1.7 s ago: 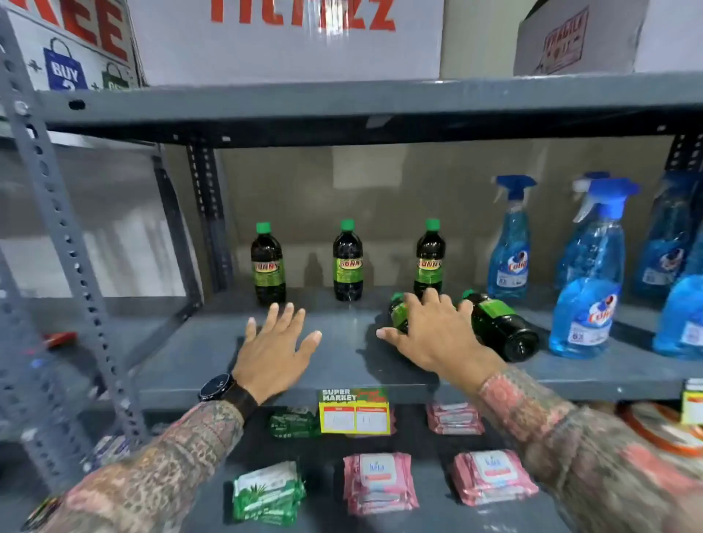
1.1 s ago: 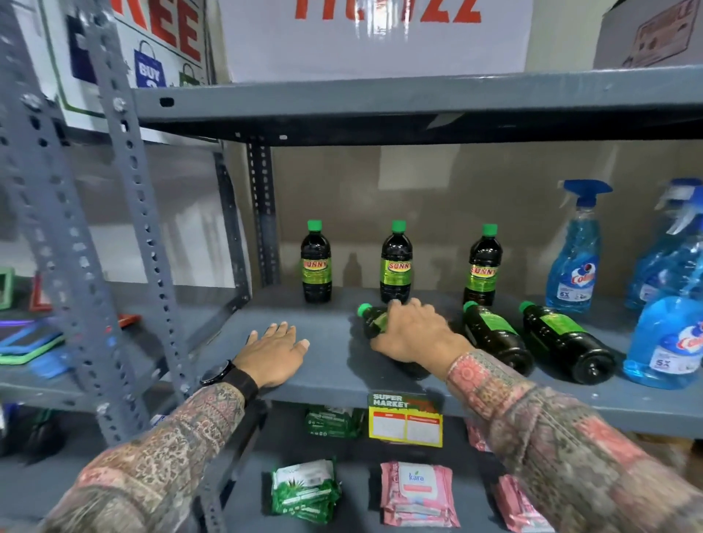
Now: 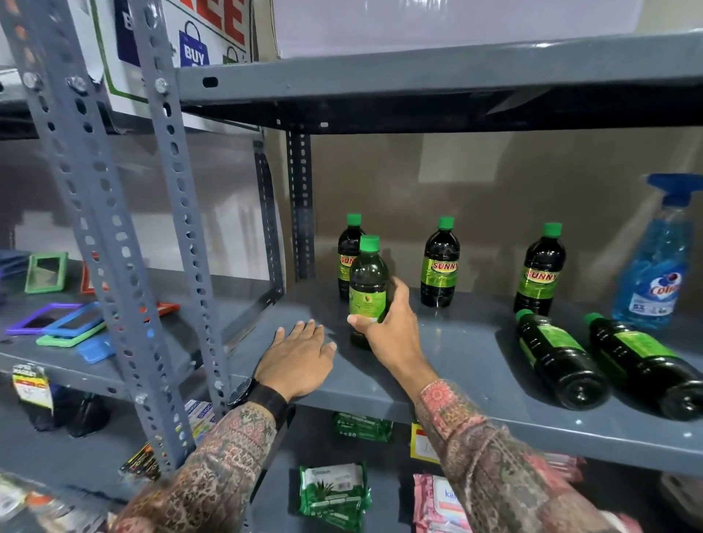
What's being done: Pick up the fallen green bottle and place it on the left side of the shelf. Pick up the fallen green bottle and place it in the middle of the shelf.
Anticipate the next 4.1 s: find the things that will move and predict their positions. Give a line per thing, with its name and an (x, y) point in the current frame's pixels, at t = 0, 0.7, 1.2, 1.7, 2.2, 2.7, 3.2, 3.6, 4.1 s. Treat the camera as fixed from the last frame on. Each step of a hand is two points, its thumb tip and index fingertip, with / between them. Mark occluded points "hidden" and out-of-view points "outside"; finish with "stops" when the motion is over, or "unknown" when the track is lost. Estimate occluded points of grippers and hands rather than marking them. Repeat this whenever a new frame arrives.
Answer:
dark green Sunny bottle: (560, 358) (560, 358) (560, 358) (560, 358) (532, 334) (472, 292) (467, 294) (464, 294) (457, 294)
left hand: (329, 340)/(319, 320) (331, 341)/(319, 320) (331, 341)/(320, 321) (407, 371)/(399, 346) (425, 358)/(410, 333) stops
right hand: (348, 319)/(387, 280) (345, 319)/(392, 279) (352, 319)/(374, 288) (433, 329)/(452, 297) (523, 339)/(545, 319) (456, 297)/(495, 268) (448, 321)/(492, 284) (443, 318)/(491, 284) (440, 317)/(461, 291)

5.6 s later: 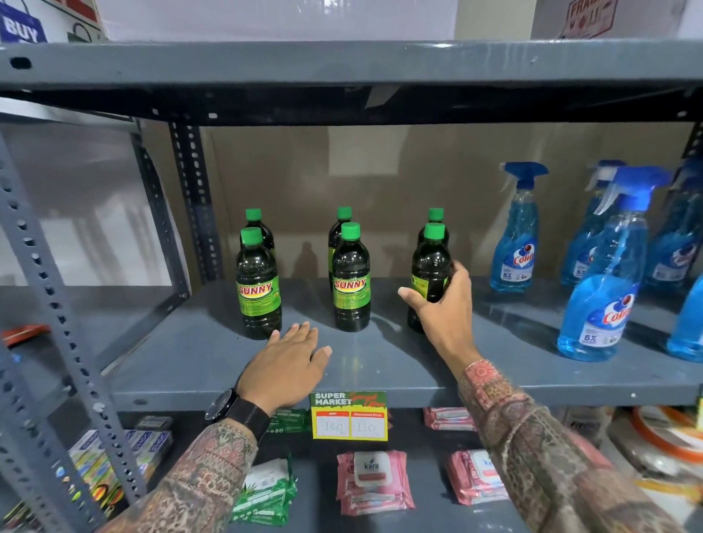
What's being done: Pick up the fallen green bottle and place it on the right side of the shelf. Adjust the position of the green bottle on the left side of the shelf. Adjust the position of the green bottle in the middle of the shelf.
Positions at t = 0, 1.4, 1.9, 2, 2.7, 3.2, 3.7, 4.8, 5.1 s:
dark green Sunny bottle: (258, 287) (258, 287) (258, 287) (258, 287) (257, 285) (242, 294) (246, 303) stops
left hand: (324, 345)/(313, 321) (324, 345)/(313, 321) (318, 347)/(311, 324) (302, 357)/(298, 335) (256, 310)/(254, 280) (237, 318)/(228, 285) (218, 332)/(208, 304) (352, 303)/(344, 276) (353, 311)/(344, 280)
right hand: (402, 292)/(443, 265) (408, 294)/(450, 277) (417, 295)/(464, 271) (439, 298)/(475, 277) (246, 335)/(273, 285) (231, 343)/(260, 291) (250, 358)/(284, 293) (344, 323)/(367, 286) (346, 331)/(367, 290)

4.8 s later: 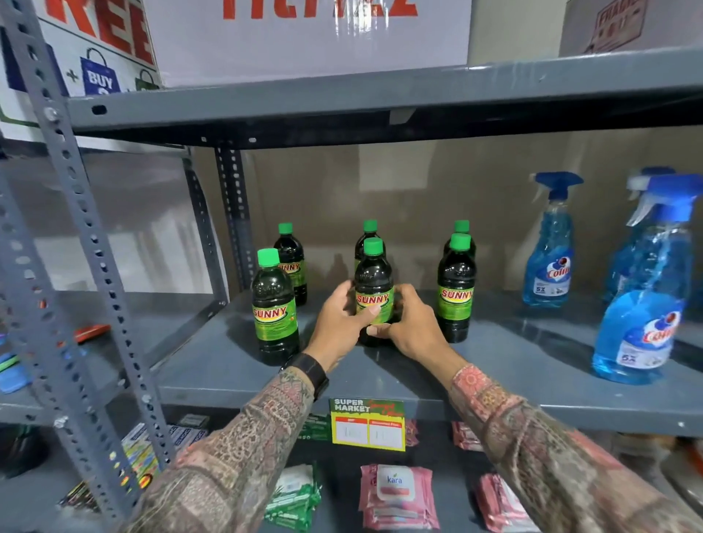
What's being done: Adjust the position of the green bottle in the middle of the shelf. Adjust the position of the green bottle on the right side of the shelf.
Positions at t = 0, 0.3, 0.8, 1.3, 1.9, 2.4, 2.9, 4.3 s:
dark green Sunny bottle: (275, 311) (275, 311) (275, 311) (275, 311) (275, 311) (275, 311) (260, 308) (258, 306)
dark green Sunny bottle: (455, 292) (455, 292) (455, 292) (458, 290) (469, 303) stops
left hand: (374, 314)/(366, 287) (374, 322)/(366, 291) (448, 325)/(443, 297) (471, 312)/(462, 295) (472, 338)/(440, 299) (245, 320)/(245, 305) (222, 290)/(261, 288) (256, 321)/(269, 306)
right hand: (366, 333)/(389, 297) (367, 341)/(389, 302) (463, 329)/(483, 299) (450, 333)/(465, 298) (479, 342)/(503, 309) (313, 327)/(320, 305) (255, 292)/(274, 288) (339, 318)/(344, 300)

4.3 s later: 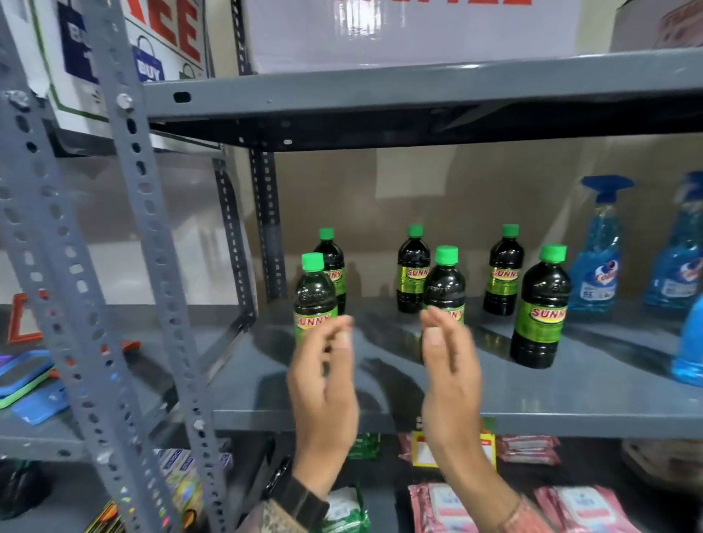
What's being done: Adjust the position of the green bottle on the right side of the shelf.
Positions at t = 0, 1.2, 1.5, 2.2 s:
dark green Sunny bottle: (444, 301) (431, 313) stops
left hand: (341, 334)/(351, 317) (424, 311)/(432, 302) (434, 311)/(428, 296) (542, 308)/(518, 286)
right hand: (435, 328)/(430, 308) (450, 311)/(438, 297) (455, 309)/(447, 293) (558, 319)/(557, 296)

